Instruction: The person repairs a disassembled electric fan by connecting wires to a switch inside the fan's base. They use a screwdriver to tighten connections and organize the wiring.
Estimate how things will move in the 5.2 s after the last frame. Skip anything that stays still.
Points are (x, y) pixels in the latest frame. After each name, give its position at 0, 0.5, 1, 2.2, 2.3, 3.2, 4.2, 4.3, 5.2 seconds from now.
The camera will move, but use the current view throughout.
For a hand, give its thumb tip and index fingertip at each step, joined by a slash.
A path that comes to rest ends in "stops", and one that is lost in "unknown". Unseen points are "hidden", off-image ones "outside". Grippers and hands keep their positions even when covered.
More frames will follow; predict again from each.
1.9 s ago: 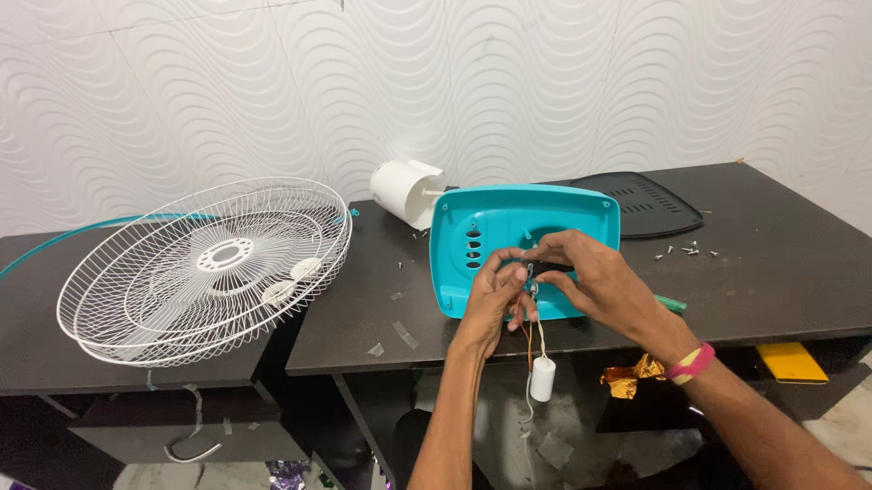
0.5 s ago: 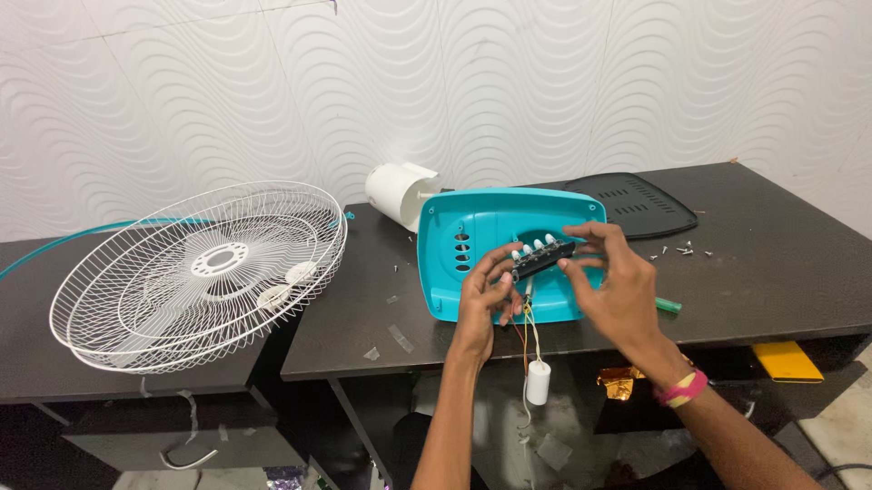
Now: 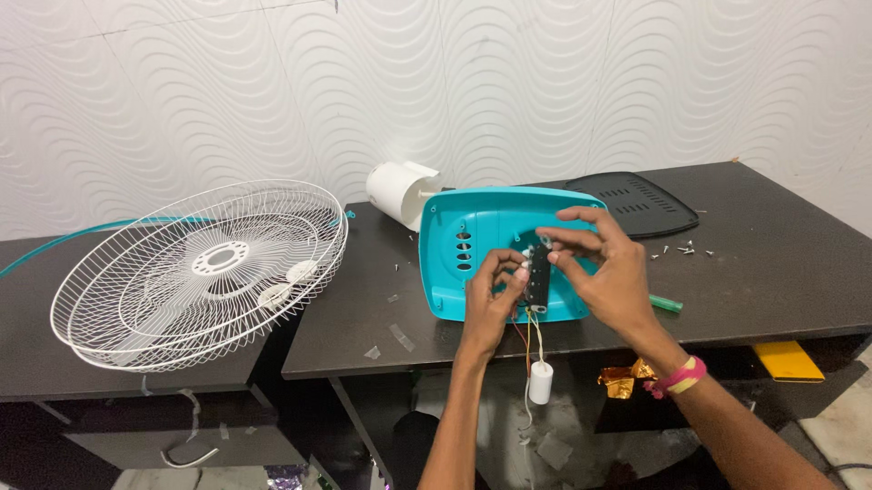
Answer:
black push-button switch with white buttons: (535, 274) (532, 275) (510, 266) (510, 274) (511, 274) (530, 279) stops
white capacitor with wires: (541, 382) (541, 382) (541, 382) (546, 382) (547, 382) (555, 378) stops
left hand: (526, 271)/(524, 266) (527, 271)/(527, 249) (496, 268)/(496, 242) (503, 260)/(516, 240) (504, 259)/(515, 239) (534, 280)/(529, 264) stops
right hand: (555, 252)/(561, 218) (539, 258)/(539, 224) (558, 276)/(548, 258) (545, 294)/(541, 291) (547, 290)/(542, 289) (556, 289)/(552, 283) stops

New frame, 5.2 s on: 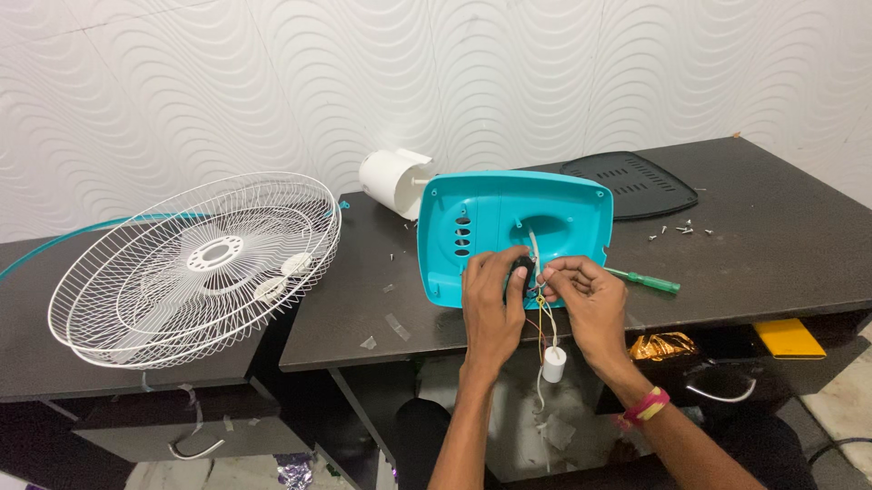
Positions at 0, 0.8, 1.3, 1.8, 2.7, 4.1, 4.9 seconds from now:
left hand: (522, 267)/(526, 252) (535, 273)/(540, 248) (539, 275)/(540, 247) (542, 279)/(541, 250) (542, 276)/(540, 251) (536, 278)/(537, 258) (528, 275)/(531, 256)
right hand: (551, 273)/(545, 268) (548, 272)/(544, 266) (551, 270)/(559, 268) (548, 271)/(558, 268) (547, 272)/(550, 267) (548, 273)/(567, 270) (554, 270)/(574, 272)

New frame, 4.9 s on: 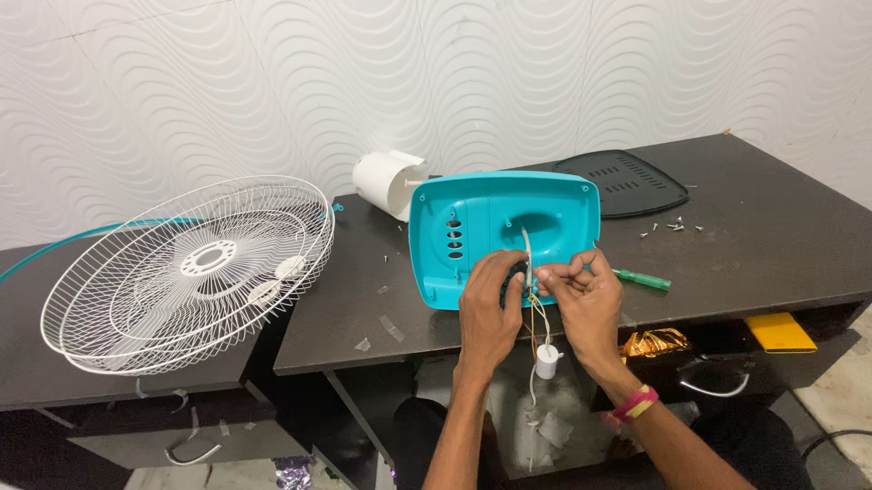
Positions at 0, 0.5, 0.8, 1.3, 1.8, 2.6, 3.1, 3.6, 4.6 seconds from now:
right hand: (546, 271)/(566, 271) (551, 270)/(578, 280) (553, 265)/(579, 279) (551, 252)/(583, 269) (549, 260)/(577, 269) (538, 269)/(565, 268) stops

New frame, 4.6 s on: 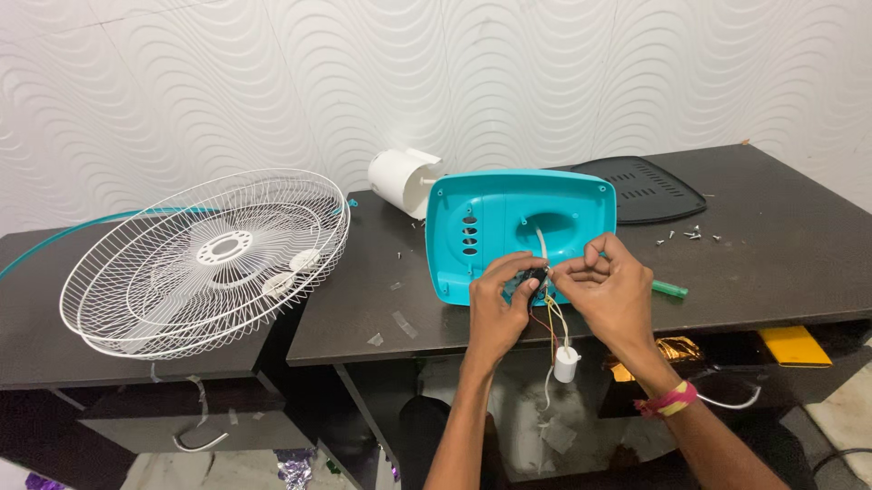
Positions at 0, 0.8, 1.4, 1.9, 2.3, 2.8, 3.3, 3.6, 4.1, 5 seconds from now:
right hand: (558, 268)/(585, 269) (557, 272)/(558, 264) (568, 272)/(562, 279) (562, 275)/(555, 278) (551, 286)/(563, 270) (558, 283)/(567, 273) (555, 280)/(556, 274) (553, 275)/(550, 268) (554, 271)/(551, 257) (541, 285)/(543, 267)

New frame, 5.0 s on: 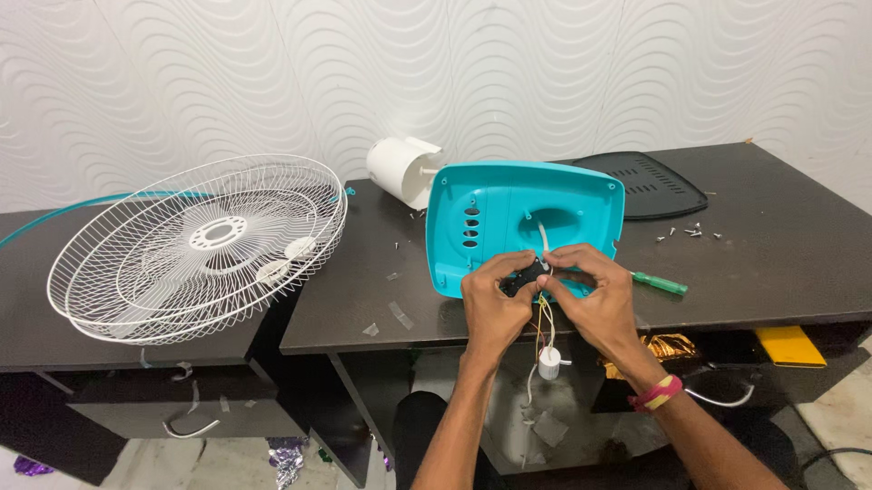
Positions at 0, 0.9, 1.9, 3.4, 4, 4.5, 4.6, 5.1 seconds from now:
black push-button switch with white buttons: (523, 278) (521, 276) (529, 278) (509, 269) (505, 268) (519, 262) stops
left hand: (539, 281)/(532, 257) (537, 279)/(528, 255) (544, 286)/(537, 251) (523, 272)/(514, 253) (519, 272)/(512, 253) (521, 278)/(533, 250) (514, 281)/(530, 244) (501, 277)/(470, 251)
right hand: (543, 279)/(545, 260) (547, 286)/(539, 254) (555, 264)/(549, 262) (682, 402)/(629, 400) (657, 395)/(638, 409) (526, 279)/(519, 243) (529, 278)/(519, 249) (532, 269)/(530, 251)

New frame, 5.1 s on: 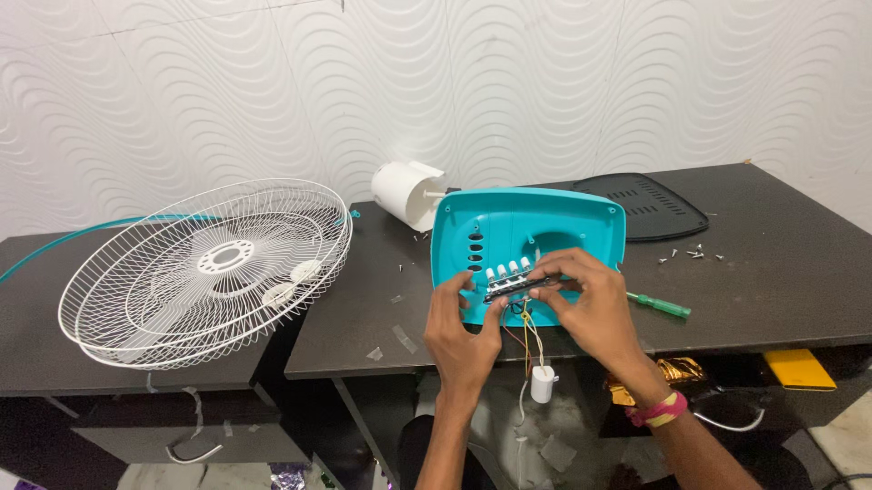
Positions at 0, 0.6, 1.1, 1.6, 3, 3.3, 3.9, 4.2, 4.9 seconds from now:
black push-button switch with white buttons: (518, 282) (510, 284) (498, 289) (486, 298) (476, 300) (482, 299) (475, 308) (506, 298) (519, 274)
teal fan base: (527, 255) (527, 255) (527, 255) (527, 255) (527, 255) (527, 255) (527, 255) (527, 255) (520, 274)
white capacitor with wires: (542, 384) (542, 384) (542, 384) (542, 384) (523, 387) (517, 382) hidden hidden (511, 381)
left hand: (504, 300)/(472, 274) (507, 305)/(485, 284) (506, 306)/(480, 274) (500, 310)/(469, 287) (494, 288)/(470, 301) (494, 286)/(476, 292) (498, 290)/(472, 299) (495, 291)/(492, 278) (436, 289)/(421, 274)
right hand: (534, 291)/(532, 274) (533, 291)/(533, 277) (529, 288)/(535, 266) (508, 317)/(508, 278) (526, 293)/(518, 283) (523, 313)/(517, 297) (507, 341)/(507, 289) (502, 321)/(510, 292) (518, 289)/(513, 286)

